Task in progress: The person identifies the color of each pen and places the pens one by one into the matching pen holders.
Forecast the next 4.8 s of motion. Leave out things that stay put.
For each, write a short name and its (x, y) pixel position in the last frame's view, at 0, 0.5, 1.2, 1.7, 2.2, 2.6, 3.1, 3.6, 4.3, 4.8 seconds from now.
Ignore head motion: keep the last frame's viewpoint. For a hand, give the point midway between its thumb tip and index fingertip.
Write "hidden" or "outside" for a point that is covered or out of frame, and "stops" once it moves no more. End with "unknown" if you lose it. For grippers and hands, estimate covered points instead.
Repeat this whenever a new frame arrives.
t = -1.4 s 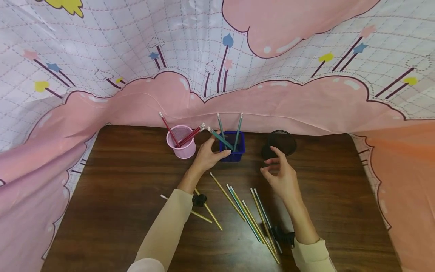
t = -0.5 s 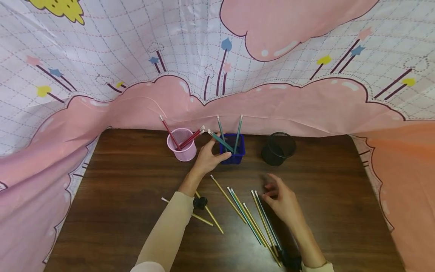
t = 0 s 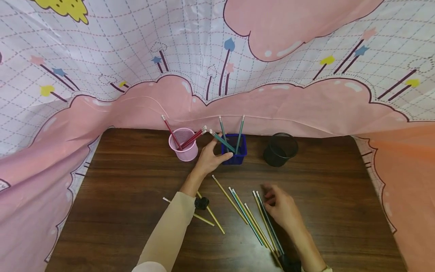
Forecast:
green pencil: (270, 222) (272, 221) (271, 220) (271, 215) (266, 203) (263, 189) (263, 169) (256, 154) (253, 138) (250, 127)
right hand: (266, 194) (266, 200) (268, 197) (271, 190) (270, 177) (271, 163) (272, 146) (266, 133) (265, 118) (264, 108)

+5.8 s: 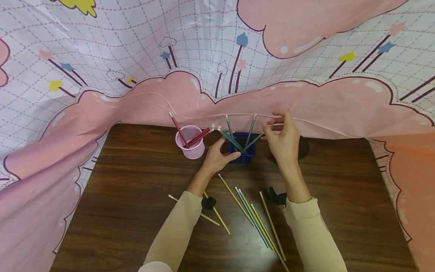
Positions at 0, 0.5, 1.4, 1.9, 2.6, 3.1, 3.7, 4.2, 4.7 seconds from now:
green pencil: (252, 218) (252, 218) (252, 218) (252, 218) (252, 218) (252, 218) (239, 198) (237, 194) (236, 191)
right hand: (269, 119) (268, 133) (263, 160) (257, 171) (251, 185) (244, 192) (242, 193) (240, 192) (241, 190)

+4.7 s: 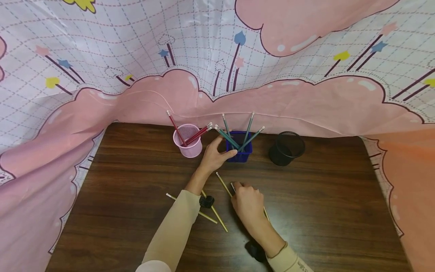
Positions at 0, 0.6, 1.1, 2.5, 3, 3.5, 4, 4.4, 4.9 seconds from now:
green pencil: (234, 189) (250, 205) (252, 195) (255, 154) (257, 137) (259, 127) (251, 130) (252, 135) (252, 135)
right hand: (239, 188) (247, 177) (253, 167) (266, 128) (270, 113) (275, 105) (268, 106) (274, 111) (283, 124)

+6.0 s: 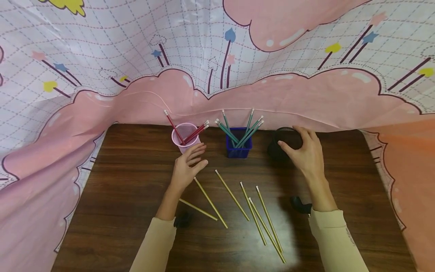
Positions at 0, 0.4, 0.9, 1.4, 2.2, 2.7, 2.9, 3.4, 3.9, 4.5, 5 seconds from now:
yellow pencil: (192, 206) (192, 206) (192, 206) (191, 207) (188, 203) (187, 194) (188, 188) (197, 163) (206, 154) (218, 139) (233, 131)
left hand: (208, 152) (189, 164) (176, 178) (181, 197) (178, 195) (177, 187) (176, 182) (183, 161) (191, 151) (205, 133) (220, 124)

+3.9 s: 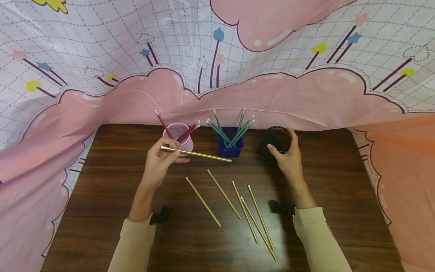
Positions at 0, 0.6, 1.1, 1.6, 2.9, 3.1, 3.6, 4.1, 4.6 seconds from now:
yellow pencil: (196, 154) (209, 139) (224, 130) (239, 127) (271, 142) stops
left hand: (182, 151) (196, 133) (211, 124) (227, 120) (263, 123) (260, 123) (239, 131) (219, 142) (210, 149)

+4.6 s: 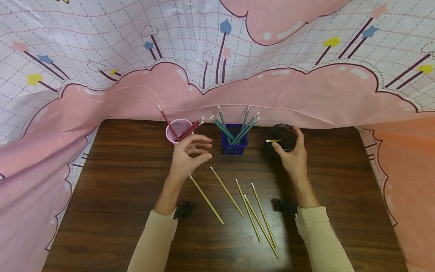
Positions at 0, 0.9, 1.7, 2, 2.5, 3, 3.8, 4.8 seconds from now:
yellow pencil: (207, 199) (207, 199) (207, 199) (205, 200) (206, 201) (206, 189) (205, 174) (214, 149)
left hand: (214, 147) (207, 168) (201, 182) (203, 186) (202, 190) (200, 185) (199, 173) (208, 149)

